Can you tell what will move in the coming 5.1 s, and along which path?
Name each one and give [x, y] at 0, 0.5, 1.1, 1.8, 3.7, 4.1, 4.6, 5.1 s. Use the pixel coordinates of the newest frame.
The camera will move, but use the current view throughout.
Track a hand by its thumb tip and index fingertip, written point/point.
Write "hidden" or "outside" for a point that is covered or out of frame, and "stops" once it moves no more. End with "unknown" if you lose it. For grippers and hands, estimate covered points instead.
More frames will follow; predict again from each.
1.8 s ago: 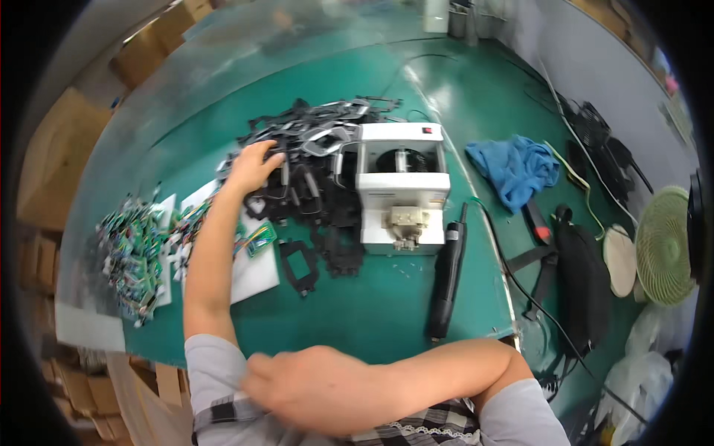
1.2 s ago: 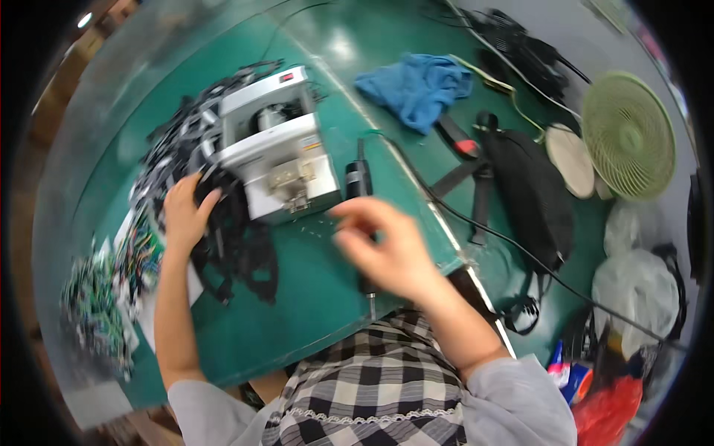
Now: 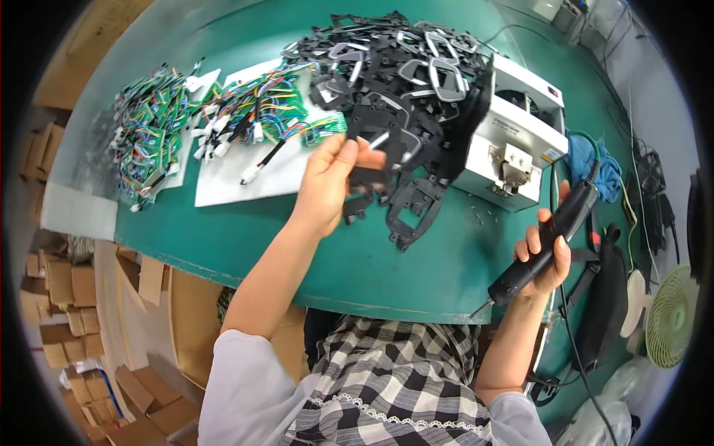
black electric screwdriver: [546, 242] [546, 247] [536, 242] [533, 242] [533, 245] [620, 194] [598, 158] [549, 202]
black plastic frame: [375, 139] [422, 208] [420, 258] [420, 258] [420, 258] [420, 258] [420, 258] [429, 258]
green circuit board with wires: [324, 129] [324, 129] [324, 129] [303, 162] [295, 161] [406, 248] [404, 225] [424, 257]
left hand: [349, 139]/[368, 146] [414, 195]/[421, 185] [258, 142]/[261, 106] [242, 165]/[246, 139] [285, 171]/[291, 136] [394, 264]/[402, 222] [391, 247]/[387, 214] [410, 273]/[414, 243]
right hand: [562, 240]/[563, 189] [564, 246]/[564, 192] [546, 240]/[556, 194] [541, 240]/[553, 195] [543, 241]/[555, 195] [646, 182]/[658, 148] [587, 132]/[611, 106] [539, 190]/[559, 146]

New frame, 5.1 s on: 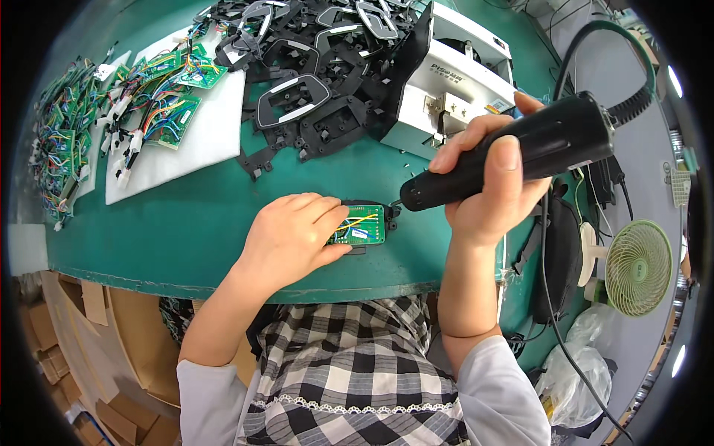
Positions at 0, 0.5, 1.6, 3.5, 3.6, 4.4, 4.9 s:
black electric screwdriver: [508, 154] [478, 150] [563, 104] [474, 119] [432, 107] [548, 117] [540, 129]
black plastic frame: [361, 226] [360, 226] [369, 220] [374, 212] stops
green circuit board with wires: [356, 225] [354, 225] [365, 219] [371, 211] stops
left hand: [343, 246]/[343, 212] [341, 248]/[341, 212] [343, 246]/[350, 202] [343, 236]/[342, 207] [345, 234]/[342, 207] [340, 231]/[339, 205] [340, 219]/[339, 206]
right hand: [502, 138]/[515, 92] [442, 147]/[471, 94] [557, 66]/[579, 57] [464, 100]/[474, 51] [381, 98]/[416, 51] [572, 84]/[558, 52] [578, 105]/[554, 61]

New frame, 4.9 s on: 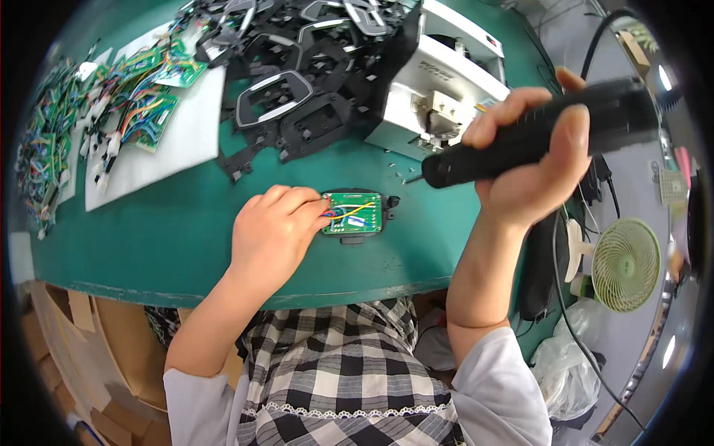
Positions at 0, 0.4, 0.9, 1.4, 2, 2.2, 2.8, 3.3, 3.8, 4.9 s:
black electric screwdriver: [538, 134] [424, 163] [389, 181] [461, 155] [438, 160] [457, 158] [493, 172] [500, 177] [514, 177] [538, 161]
black plastic frame: [355, 215] [353, 222] [347, 219] [341, 215] [90, 249] stops
green circuit board with wires: [351, 213] [346, 210] [340, 214] [334, 218] [87, 252] stops
black plastic frame: [273, 98] [273, 98] [273, 98] [273, 98] [273, 98] [288, 95] [327, 161] [346, 224] stops
green circuit board with wires: [181, 71] [181, 71] [181, 71] [181, 71] [181, 71] [181, 71] [181, 71] [181, 73] [240, 98] [312, 191]
left hand: [323, 222]/[322, 208] [322, 220]/[322, 207] [318, 223]/[321, 216] [324, 243]/[314, 202] [287, 127]/[290, 96] [283, 97]/[286, 77] [311, 142]/[315, 140] [159, 81]/[187, 47] [220, 136]/[225, 62] [298, 224]/[289, 184]
right hand: [582, 114]/[555, 63] [376, 191]/[411, 96] [314, 243]/[342, 122] [549, 123]/[477, 48] [504, 149]/[447, 78] [520, 145]/[471, 82] [561, 172]/[524, 98] [564, 183]/[526, 103] [569, 186]/[542, 114] [564, 153]/[552, 93]

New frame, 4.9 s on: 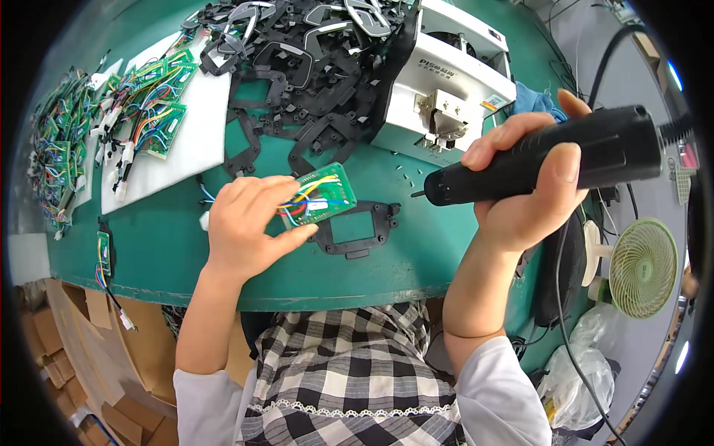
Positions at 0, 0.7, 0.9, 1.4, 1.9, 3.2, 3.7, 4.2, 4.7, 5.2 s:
black electric screwdriver: [541, 158] [500, 157] [493, 157] [481, 162] [583, 127] [525, 177] [562, 119] [545, 128] [430, 121] [400, 119]
black plastic frame: [353, 227] [361, 228] [360, 228] [361, 230] [359, 227] [358, 222] [371, 223] stops
green circuit board with wires: [318, 195] [357, 227] [357, 227] [358, 229] [356, 226] [355, 221] [368, 222] stops
left hand: [305, 227]/[294, 188] [345, 255]/[339, 217] [343, 254]/[340, 219] [341, 257]/[340, 219] [339, 253]/[338, 216] [336, 256]/[336, 210] [344, 253]/[337, 214] [340, 248]/[340, 219] stops
right hand: [566, 147]/[555, 84] [492, 144]/[500, 92] [490, 155]/[496, 91] [440, 190]/[456, 102] [622, 97]/[612, 67] [567, 178]/[554, 113] [590, 83]/[582, 55] [564, 79]/[564, 59] [389, 107]/[420, 52] [324, 153]/[369, 72]

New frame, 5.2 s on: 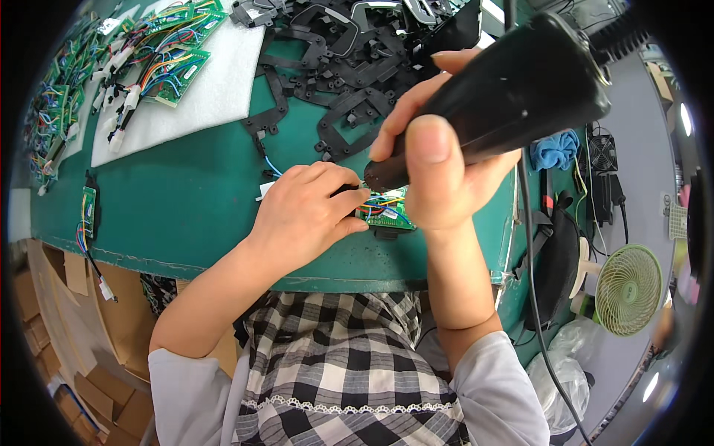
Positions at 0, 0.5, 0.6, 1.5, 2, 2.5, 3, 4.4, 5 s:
black electric screwdriver: [485, 105] [554, 127] [608, 147] [526, 167] [476, 172] [540, 182] [547, 166] [535, 173] [536, 176]
black plastic frame: [390, 210] [391, 207] [392, 209] [387, 207] [380, 214] [398, 207] [102, 202] stops
green circuit board with wires: [387, 207] [388, 205] [389, 207] [384, 204] [365, 204] [394, 207] [100, 206] stops
black plastic frame: hidden hidden hidden hidden hidden hidden hidden outside [373, 204]
left hand: [358, 224]/[363, 195] [353, 230]/[356, 195] [357, 227]/[359, 195] [358, 204]/[358, 193] [358, 201]/[353, 196] [377, 224]/[381, 187] [112, 217]/[92, 218] outside [195, 99]/[162, 85]
right hand: [418, 117]/[448, 53] [587, 106]/[557, 71] [653, 135]/[631, 103] [570, 174]/[529, 81] [422, 229]/[440, 92] [622, 190]/[581, 103] [607, 156]/[572, 107] [590, 165]/[565, 115] [592, 172]/[567, 121]

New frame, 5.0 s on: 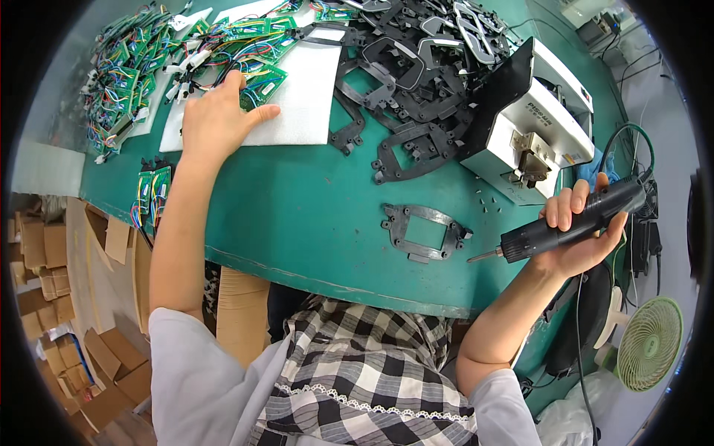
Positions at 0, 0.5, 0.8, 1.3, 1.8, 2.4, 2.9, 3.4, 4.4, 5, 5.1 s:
black electric screwdriver: [573, 220] [610, 229] [637, 207] [626, 199] [596, 215] [580, 208] [568, 207] [636, 201] [566, 222] [635, 197] [634, 193]
black plastic frame: [424, 232] [424, 232] [424, 232] [424, 232] [428, 233] [429, 236] [427, 234] [426, 233] [428, 218] [429, 228] [429, 227]
green circuit board with wires: [260, 85] [270, 106] [272, 99] [272, 93] [432, 231] [434, 234] [430, 232] [431, 231] [430, 216] [433, 225] [434, 225]
left hand: [271, 109]/[239, 90] [265, 134]/[245, 117] [268, 126]/[245, 112] [267, 124]/[244, 103] [397, 249]/[403, 222] [404, 250]/[411, 221] [404, 251]/[410, 220] [397, 253]/[404, 220] [399, 238]/[410, 194] [399, 246]/[401, 204] [397, 246]/[397, 206]
right hand: [624, 219]/[604, 168] [658, 245]/[645, 191] [666, 209]/[665, 163] [653, 174]/[658, 158] [625, 218]/[622, 160] [590, 209]/[590, 152] [557, 221]/[559, 155] [679, 205]/[669, 159] [563, 233]/[567, 169] [679, 196]/[666, 158] [677, 187]/[665, 153]

